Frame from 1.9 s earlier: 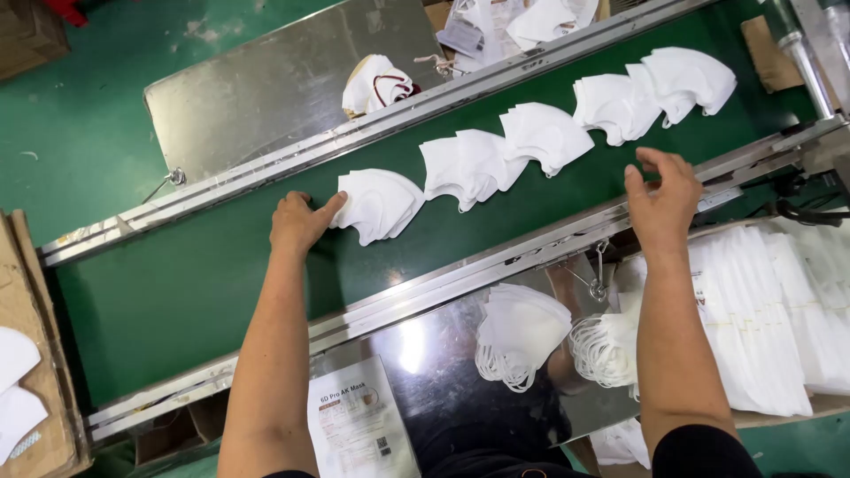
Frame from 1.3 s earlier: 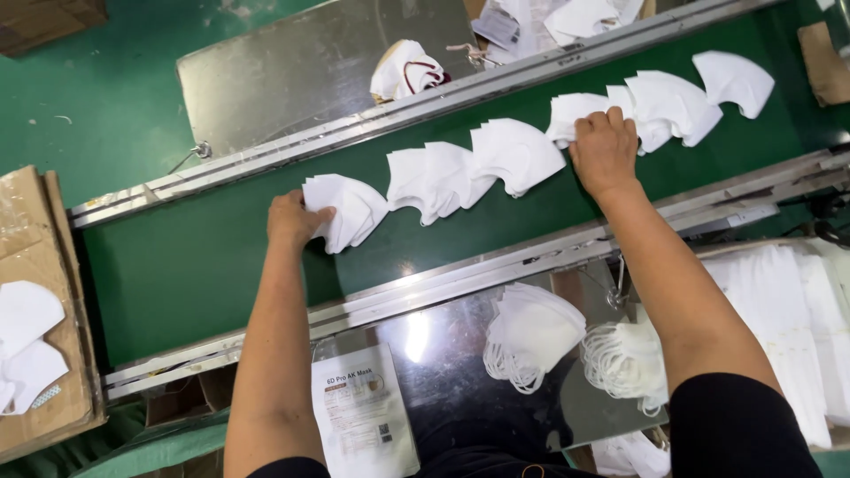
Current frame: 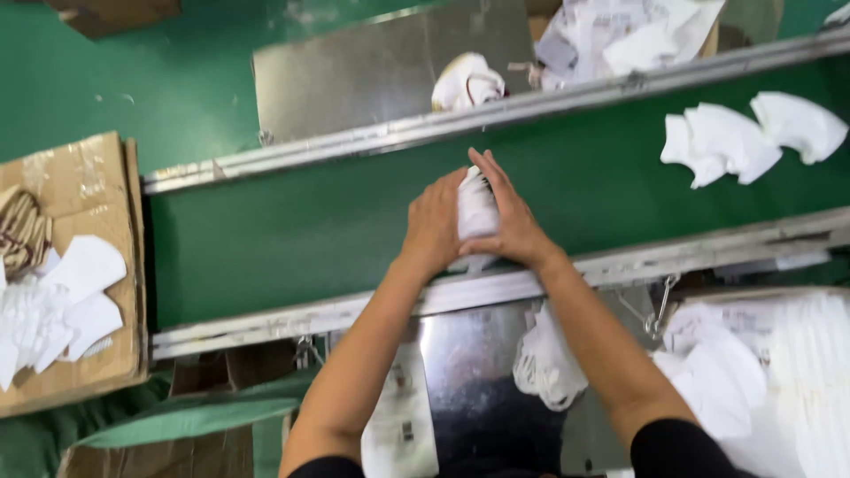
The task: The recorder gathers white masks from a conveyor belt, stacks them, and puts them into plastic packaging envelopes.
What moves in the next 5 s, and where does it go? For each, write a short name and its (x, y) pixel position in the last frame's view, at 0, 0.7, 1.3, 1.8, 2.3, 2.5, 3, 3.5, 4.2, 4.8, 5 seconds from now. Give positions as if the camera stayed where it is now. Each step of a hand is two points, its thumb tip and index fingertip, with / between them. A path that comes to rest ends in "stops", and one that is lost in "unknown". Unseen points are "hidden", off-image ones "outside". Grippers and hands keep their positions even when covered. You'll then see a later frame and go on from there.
stack of white masks: (475, 212) (542, 168) (480, 219) (461, 222) (488, 295) (501, 302) (439, 356) (521, 408) (457, 312) (450, 363) (466, 356)
printed plastic mask envelope: (402, 412) (402, 412) (402, 412) (402, 412) (402, 412) (392, 417) outside (421, 449) (423, 404) (442, 434) (465, 411)
left hand: (476, 233)/(464, 164) (374, 198)/(362, 185) (477, 238)/(470, 162) (454, 243)/(431, 193) (379, 365)/(374, 356) (381, 356)/(379, 353) (422, 410)/(407, 402) (441, 385)/(439, 377) (465, 392)/(460, 386) (457, 405)/(434, 365) (463, 407)/(441, 373)
right hand: (458, 253)/(477, 157) (516, 150)/(501, 133) (474, 207)/(486, 190) (460, 243)/(461, 197) (488, 293)/(498, 259) (505, 305)/(515, 268) (440, 395)/(431, 343) (499, 358)/(484, 322) (456, 342)/(450, 305) (485, 383)/(471, 362) (500, 399)/(488, 383)

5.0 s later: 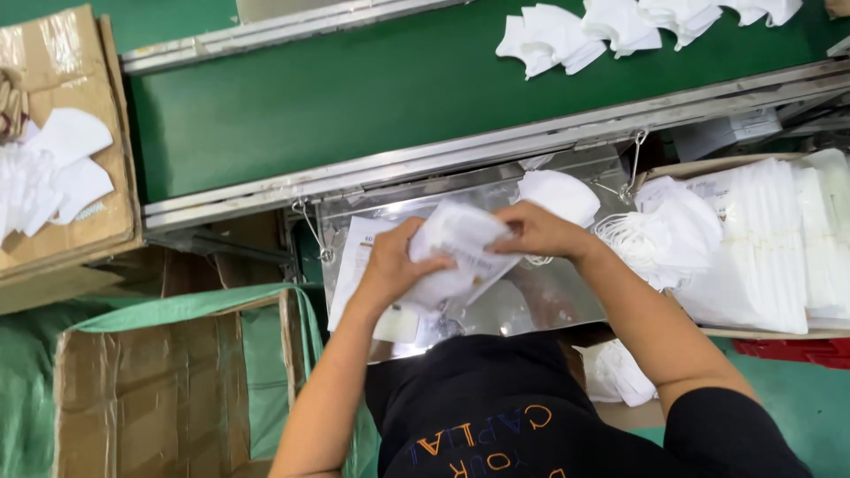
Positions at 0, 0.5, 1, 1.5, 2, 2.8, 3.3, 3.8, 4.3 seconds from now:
stack of white masks: (555, 202) (555, 202) (555, 202) (555, 202) (591, 217) (483, 287) (495, 206) (458, 225) (483, 206)
printed plastic mask envelope: (458, 263) (473, 260) (461, 275) (434, 226) (497, 215) (510, 228) stops
printed plastic mask envelope: (361, 272) (361, 272) (361, 272) (361, 272) (361, 272) (361, 272) (391, 289) (436, 291) (417, 271)
left hand: (456, 263)/(435, 237) (475, 255)/(465, 239) (440, 253)/(434, 251) (392, 202)/(394, 206) (489, 198)/(437, 176) (473, 302)/(473, 265) (395, 255)/(397, 245) (438, 270)/(432, 263) (449, 245)/(454, 234)
right hand: (490, 266)/(479, 257) (491, 257)/(479, 249) (443, 273)/(440, 257) (562, 186)/(580, 172) (586, 232)/(610, 190) (484, 305)/(486, 264) (504, 206)/(512, 177) (464, 240)/(465, 204) (500, 212)/(470, 178)

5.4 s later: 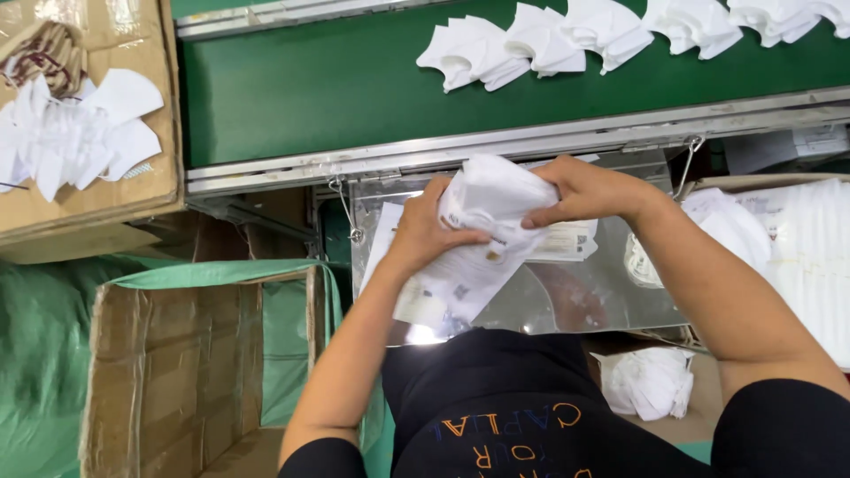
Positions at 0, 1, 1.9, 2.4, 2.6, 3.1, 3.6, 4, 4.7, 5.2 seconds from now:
stack of white masks: (538, 45) (538, 45) (538, 45) outside outside outside outside outside outside (437, 16)
printed plastic mask envelope: (467, 259) (490, 263) (524, 213) (560, 214) stops
left hand: (482, 235)/(456, 190) (497, 235)/(490, 226) (487, 176)/(483, 181) (423, 157)/(421, 151) (363, 53)/(343, 45) (416, 41)/(411, 72) (493, 105)/(475, 19) (500, 98)/(484, 42) (464, 90)/(437, 4) (458, 125)/(454, 60)
right hand: (523, 225)/(504, 197) (514, 256)/(500, 247) (607, 144)/(629, 141) (523, 43)/(532, 21) (523, 42)/(523, 20) (467, 53)/(476, 3) (479, 104)/outside (486, 68)/(487, 28) (431, 54)/(434, 14) (449, 127)/(461, 61)

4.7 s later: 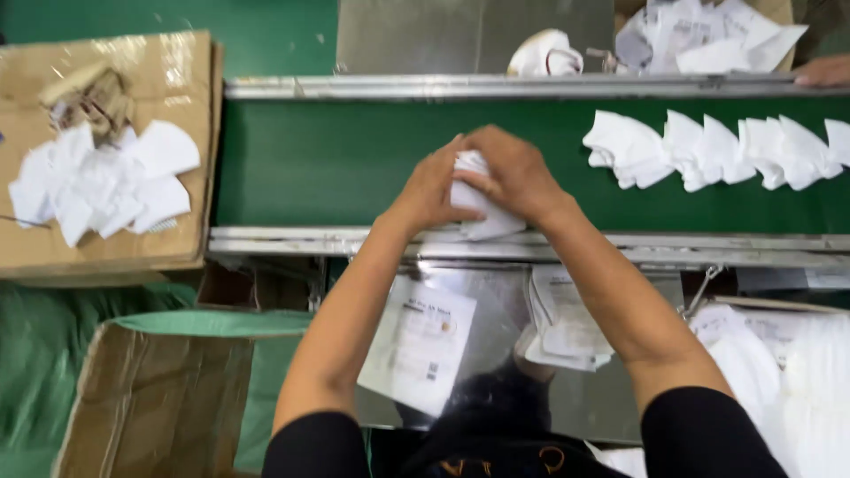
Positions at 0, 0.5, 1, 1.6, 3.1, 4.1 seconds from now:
stack of white masks: (481, 197) (478, 199) (498, 238) (535, 339) (502, 327) (491, 347)
printed plastic mask envelope: (422, 345) (422, 345) (430, 363) (425, 387) (480, 393) (477, 385)
left hand: (486, 212)/(470, 137) (476, 231)/(479, 176) (438, 316)/(432, 299) (418, 334)/(417, 330) (494, 350)/(501, 342) (469, 334)/(449, 291)
right hand: (459, 178)/(466, 146) (467, 234)/(485, 176) (521, 228)/(513, 207) (538, 291)/(553, 254) (506, 301)/(499, 263) (503, 342)/(487, 311)

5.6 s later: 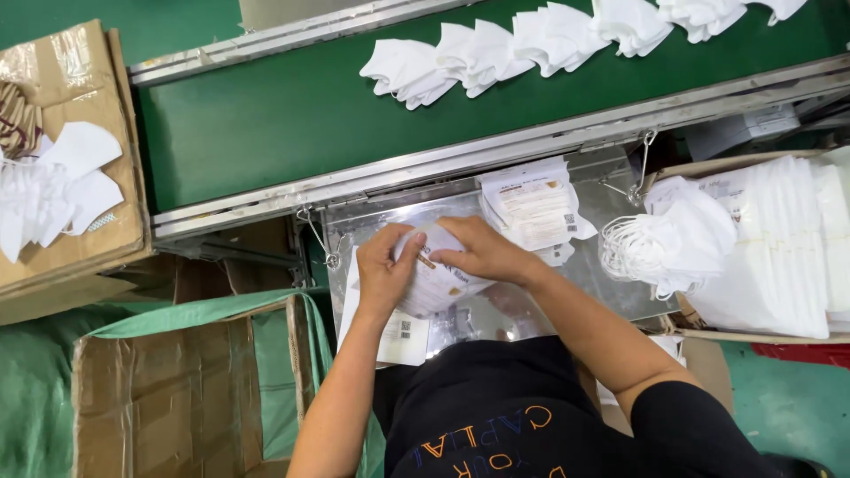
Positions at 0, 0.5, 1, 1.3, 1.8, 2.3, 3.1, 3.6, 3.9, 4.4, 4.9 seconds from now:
stack of white masks: (511, 48) (511, 48) (511, 48) (511, 48) (511, 48) (448, 34) (362, 77) (365, 63) (391, 27) outside (396, 78)
printed plastic mask envelope: (441, 272) (456, 276) (451, 273) (437, 275) (462, 247) (491, 254) (505, 259) stops
left hand: (421, 235)/(415, 235) (446, 249)/(435, 242) (445, 258)/(439, 253) (428, 245)/(421, 242) (430, 215)/(427, 216) (482, 251)/(468, 228) (328, 95)/(284, 96) (380, 88)/(386, 109) (436, 136)/(413, 74) (385, 98)/(358, 75) (436, 135)/(398, 68)
right hand: (433, 260)/(436, 244) (448, 276)/(447, 257) (444, 270)/(448, 256) (441, 268)/(441, 262) (537, 224)/(540, 221) (554, 102)/(573, 45) (416, 125)/(431, 78) (405, 153)/(407, 91) (434, 138)/(439, 48) (448, 67)/(454, 56) (431, 126)/(432, 98)

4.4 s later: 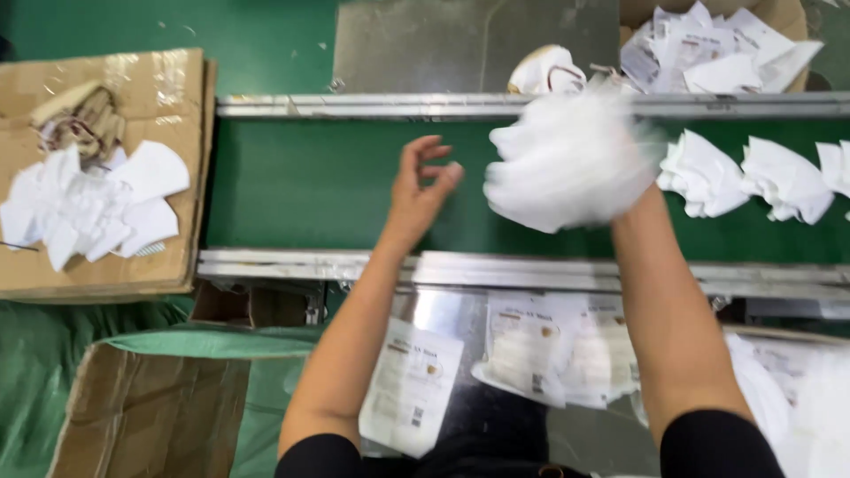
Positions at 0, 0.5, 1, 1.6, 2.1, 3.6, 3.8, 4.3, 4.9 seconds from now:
stack of white masks: (568, 159) (505, 223) (496, 226) (503, 302) (472, 338) (484, 375) (493, 371) (515, 386) (498, 393)
printed plastic mask envelope: (412, 385) (412, 385) (412, 385) (415, 404) (444, 415) (460, 423) (455, 426) (476, 395) (482, 394)
left hand: (457, 171)/(435, 138) (502, 227)/(480, 148) (486, 230)/(495, 187) (421, 350)/(419, 345) (446, 373)/(429, 354) (483, 369)/(467, 326) (481, 349)/(444, 299) (490, 380)/(481, 330) (504, 383)/(496, 342)
right hand: (532, 155)/(541, 143) (496, 207)/(505, 180) (483, 248)/(501, 196) (523, 279)/(530, 246) (468, 343)/(469, 307) (504, 372)/(482, 332) (497, 386)/(474, 345) (533, 371)/(520, 339) (531, 378)/(520, 361)

